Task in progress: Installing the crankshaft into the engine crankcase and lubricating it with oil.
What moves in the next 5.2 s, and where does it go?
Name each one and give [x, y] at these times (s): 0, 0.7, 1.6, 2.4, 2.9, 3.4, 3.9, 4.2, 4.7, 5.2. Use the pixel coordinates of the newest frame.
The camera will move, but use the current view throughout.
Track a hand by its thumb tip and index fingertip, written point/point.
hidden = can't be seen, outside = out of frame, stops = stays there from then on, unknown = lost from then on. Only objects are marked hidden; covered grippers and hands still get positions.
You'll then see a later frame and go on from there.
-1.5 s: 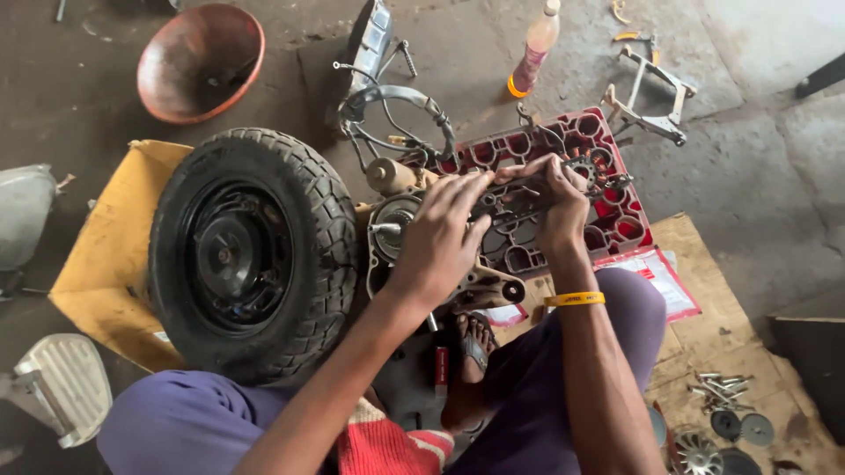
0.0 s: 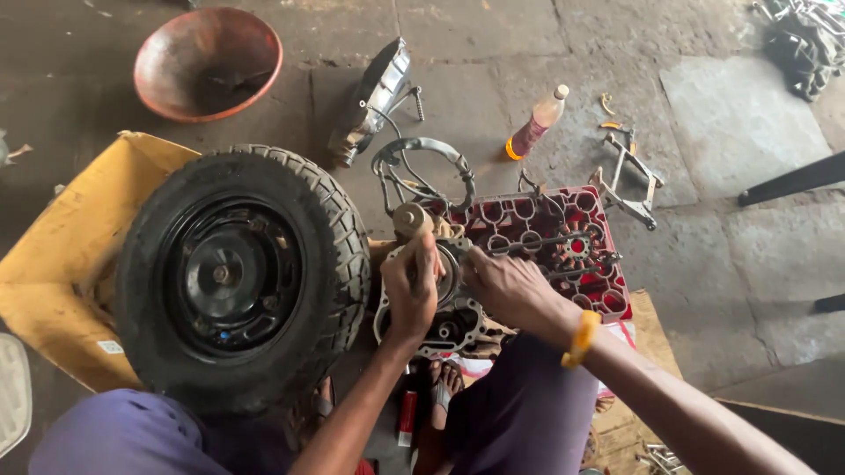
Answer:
engine crankcase with attached wheel: [433, 310] [433, 310] [433, 310] [446, 302] [438, 317] [420, 358] [429, 363] [422, 360] [369, 351] [330, 345]
steel crankshaft with bearing: [425, 273] [424, 262] [425, 264] [435, 278] [411, 286] [361, 310] [354, 314] [342, 313] [317, 316] [294, 318]
left hand: [423, 235]/[434, 268] [431, 238]/[413, 237] [431, 245]/[415, 238] [451, 287]/[424, 237] [413, 261]/[407, 248] [341, 274]/[364, 274] [329, 282]/[359, 271] [321, 283]/[350, 269] unknown
right hand: [465, 284]/[477, 272] [442, 251]/[465, 268] [438, 248]/[471, 271] [614, 247]/[620, 237] [608, 239]/[566, 242] [599, 281]/[551, 273] [597, 322]/[572, 300] [596, 346]/[571, 310] [515, 472]/[511, 468] outside

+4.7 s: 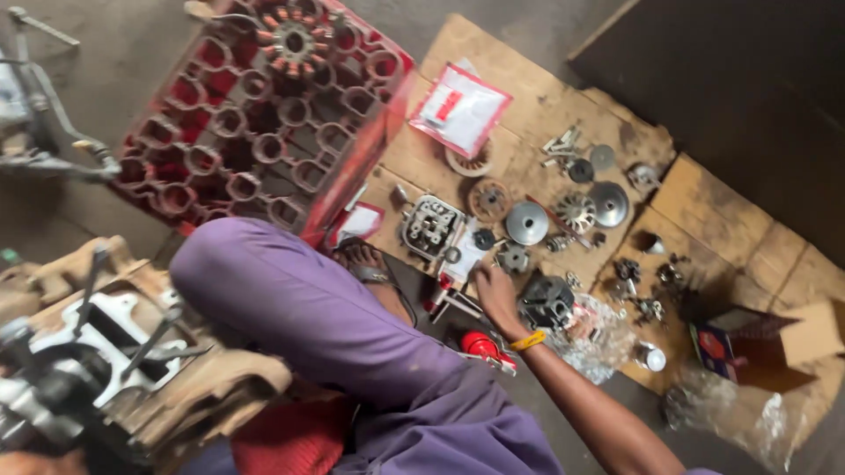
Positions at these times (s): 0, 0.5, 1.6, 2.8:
engine crankcase with attached wheel: [184, 363] [194, 358] [172, 374] [194, 396]
steel crankshaft with bearing: [88, 392] [96, 398] [68, 428] [89, 451]
mallet with red-tipped head: [456, 300] [480, 317] [292, 298] [272, 322]
right hand: [469, 272]/[467, 269] [505, 328]/[506, 321] [301, 317]/[294, 323] [296, 329]/[273, 306]

